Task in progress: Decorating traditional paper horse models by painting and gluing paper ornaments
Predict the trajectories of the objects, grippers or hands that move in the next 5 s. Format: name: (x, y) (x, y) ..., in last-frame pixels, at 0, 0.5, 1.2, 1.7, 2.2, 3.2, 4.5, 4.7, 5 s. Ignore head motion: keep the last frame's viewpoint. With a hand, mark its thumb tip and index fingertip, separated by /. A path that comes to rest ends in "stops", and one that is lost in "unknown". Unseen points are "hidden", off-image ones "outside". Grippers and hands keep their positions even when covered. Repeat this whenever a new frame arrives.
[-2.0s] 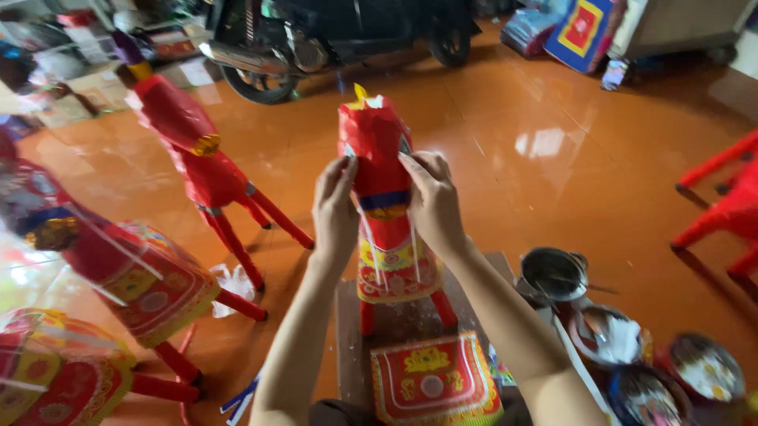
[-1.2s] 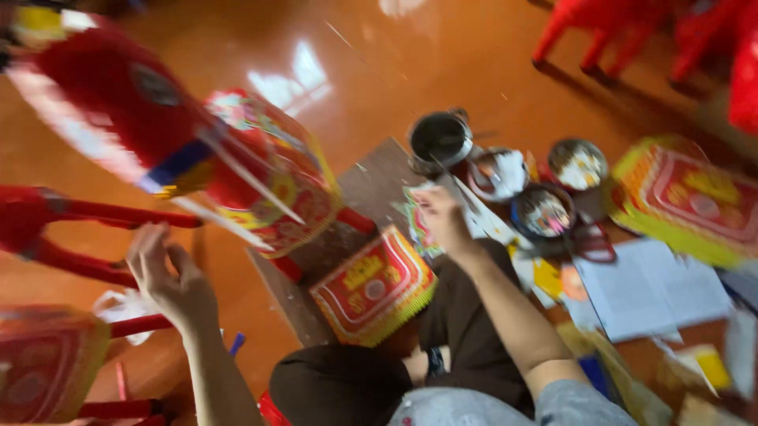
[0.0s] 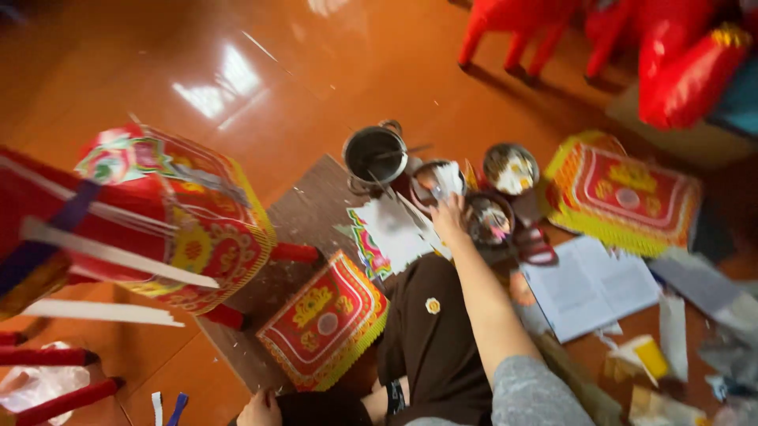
white feathered paper face cutout: (448, 183) (381, 255) (120, 346) outside outside outside stops
left hand: (273, 388)/(272, 388) (302, 350)/(295, 336) (129, 362)/(117, 366) outside outside outside outside (75, 359)/(34, 338) (241, 373)/(244, 357)
right hand: (430, 207)/(439, 198) (380, 264)/(373, 260) (131, 355)/(93, 339) outside outside outside (79, 236)/(9, 248) (222, 248)/(202, 249) (452, 238)/(452, 235)

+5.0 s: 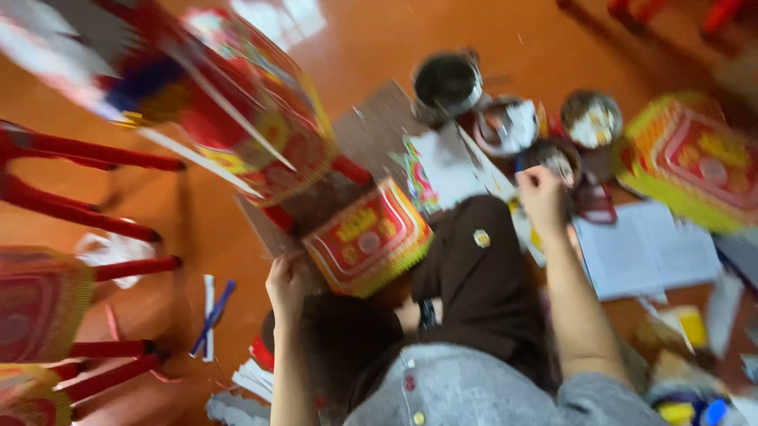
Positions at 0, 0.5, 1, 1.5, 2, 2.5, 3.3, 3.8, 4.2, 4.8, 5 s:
small paper flower ornament: (481, 238) (466, 249) (450, 260) (440, 250) (421, 103) (406, 117) (371, 149) (323, 212) (343, 194) (326, 229) (323, 231)
small paper flower ornament: hidden hidden hidden hidden hidden hidden hidden (312, 225) (317, 223) (307, 250) (310, 250)
left hand: (295, 266)/(300, 253) (416, 257)/(424, 251) (453, 268)/(452, 259) (404, 255)/(402, 253) (303, 292)/(301, 292) (314, 294)/(312, 293) (315, 236)/(316, 234) (317, 224)/(315, 215) (311, 227)/(313, 220) (299, 246)/(301, 241) (303, 248)/(306, 244)
right hand: (518, 178)/(518, 175) (480, 244)/(483, 239) (451, 262)/(455, 265) (445, 249)/(442, 244) (424, 98)/(421, 97) (427, 103)/(424, 104) (377, 152)/(371, 146) (318, 219)/(310, 218) (346, 203)/(336, 198) (326, 233)/(316, 229) (326, 234)/(317, 231)

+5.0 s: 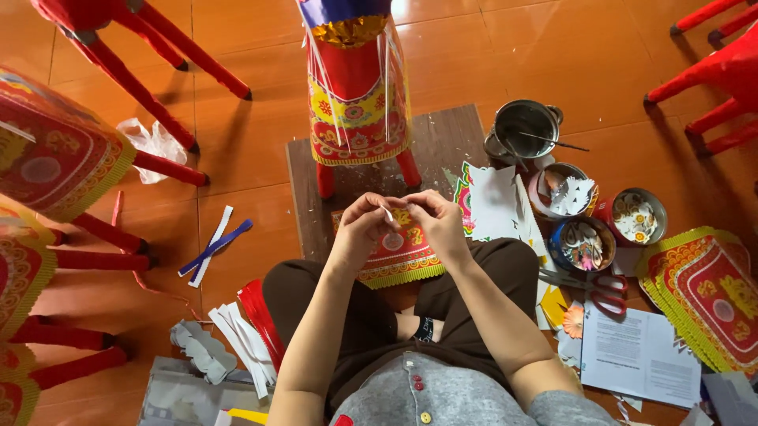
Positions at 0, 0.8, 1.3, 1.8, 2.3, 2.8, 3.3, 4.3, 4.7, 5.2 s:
small paper flower ornament: (399, 204) (409, 211) (399, 204) (400, 201) (402, 199) (410, 88) (404, 28) outside stops
small paper flower ornament: (387, 214) (388, 204) (394, 205) (395, 201) (393, 203) (269, 31) (285, 1) outside stops
left hand: (382, 209)/(386, 208) (386, 207)/(388, 202) (395, 207)/(397, 202) (396, 204)/(396, 196) (389, 205)/(389, 197) (267, 51)/(257, 32) (289, 23)/outside (281, 43)/outside (282, 40)/outside (276, 30)/outside
right hand: (406, 206)/(400, 201) (415, 212)/(404, 209) (406, 202)/(399, 199) (409, 210)/(396, 207) (411, 201)/(401, 199) (412, 88)/(412, 79) (405, 31)/(404, 19) outside outside (390, 13)/outside

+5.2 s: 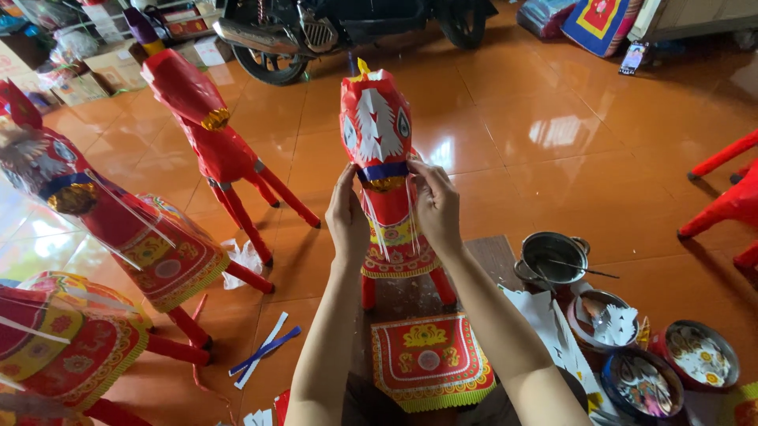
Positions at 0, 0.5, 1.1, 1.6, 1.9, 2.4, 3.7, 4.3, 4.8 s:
red paper horse with decorated saddle: (391, 201) (391, 201) (391, 201) (391, 201) (391, 201) (390, 198) (399, 244) stops
blue and white pen: hidden hidden hidden hidden (499, 317) (481, 217) (436, 153) (430, 154) (428, 165)
left hand: (349, 188)/(353, 163) (344, 257)/(339, 241) (362, 336)/(350, 323) (358, 291)/(350, 274) (358, 225)/(337, 203) (363, 176)/(341, 165) (385, 306)/(359, 243) (387, 312)/(361, 246) (380, 308)/(360, 247)
right hand: (422, 178)/(411, 164) (457, 296)/(459, 292) (553, 342)/(558, 340) (492, 335)/(497, 340) (493, 334)/(498, 331) (479, 220)/(487, 205) (426, 149)/(433, 152) (423, 148)/(427, 149) (415, 167)/(425, 165)

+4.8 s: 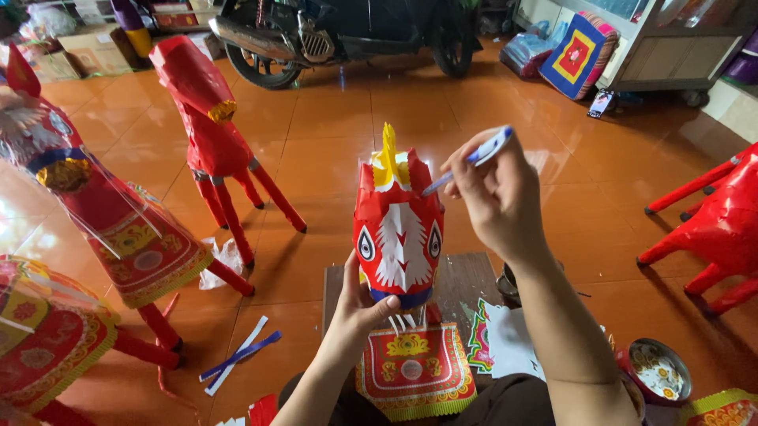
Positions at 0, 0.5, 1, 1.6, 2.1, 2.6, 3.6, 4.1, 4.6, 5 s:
red paper horse with decorated saddle: (399, 251) (406, 247) (403, 259) (403, 253) (381, 217) (382, 219) (401, 255) stops
blue and white pen: (470, 160) (478, 140) (338, 158) (347, 135) (466, 179) (492, 364) (485, 370) stops
left hand: (396, 300)/(372, 243) (397, 299)/(364, 241) (397, 301)/(363, 246) (396, 290)/(366, 236) (392, 238)/(369, 201) (382, 182)/(371, 164) unknown
right hand: (456, 162)/(463, 161) (448, 144)/(458, 138) (335, 176)/(348, 171) (348, 162)/(354, 148) (448, 180)/(451, 179) (481, 361)/(482, 352) (503, 370)/(501, 364) (522, 377)/(518, 371) (527, 372)/(523, 366) (516, 372)/(516, 372)

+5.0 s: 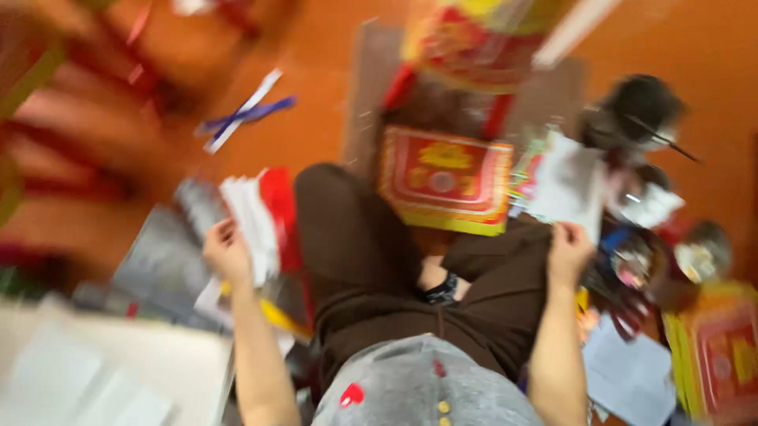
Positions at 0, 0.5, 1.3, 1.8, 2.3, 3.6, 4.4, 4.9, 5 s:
bunch of pointed red paper pieces: hidden hidden (291, 237) (370, 225) (371, 227) hidden (422, 216) (441, 184) (442, 189)
left hand: (235, 232)/(230, 221) (241, 245)/(239, 244) (297, 249)/(283, 238) (370, 248)/(363, 224) (375, 250)/(363, 230) (385, 253)/(386, 257) (408, 213)/(409, 214) (442, 193)/(443, 189) (439, 193)/(442, 189)
right hand: (559, 225)/(558, 224) (566, 218)/(566, 217) (479, 219)/(480, 210) (372, 260)/(374, 254) (376, 255)/(373, 258) (407, 260)/(404, 262) (484, 237)/(482, 237) (574, 143)/(570, 132) (602, 116)/(607, 99)

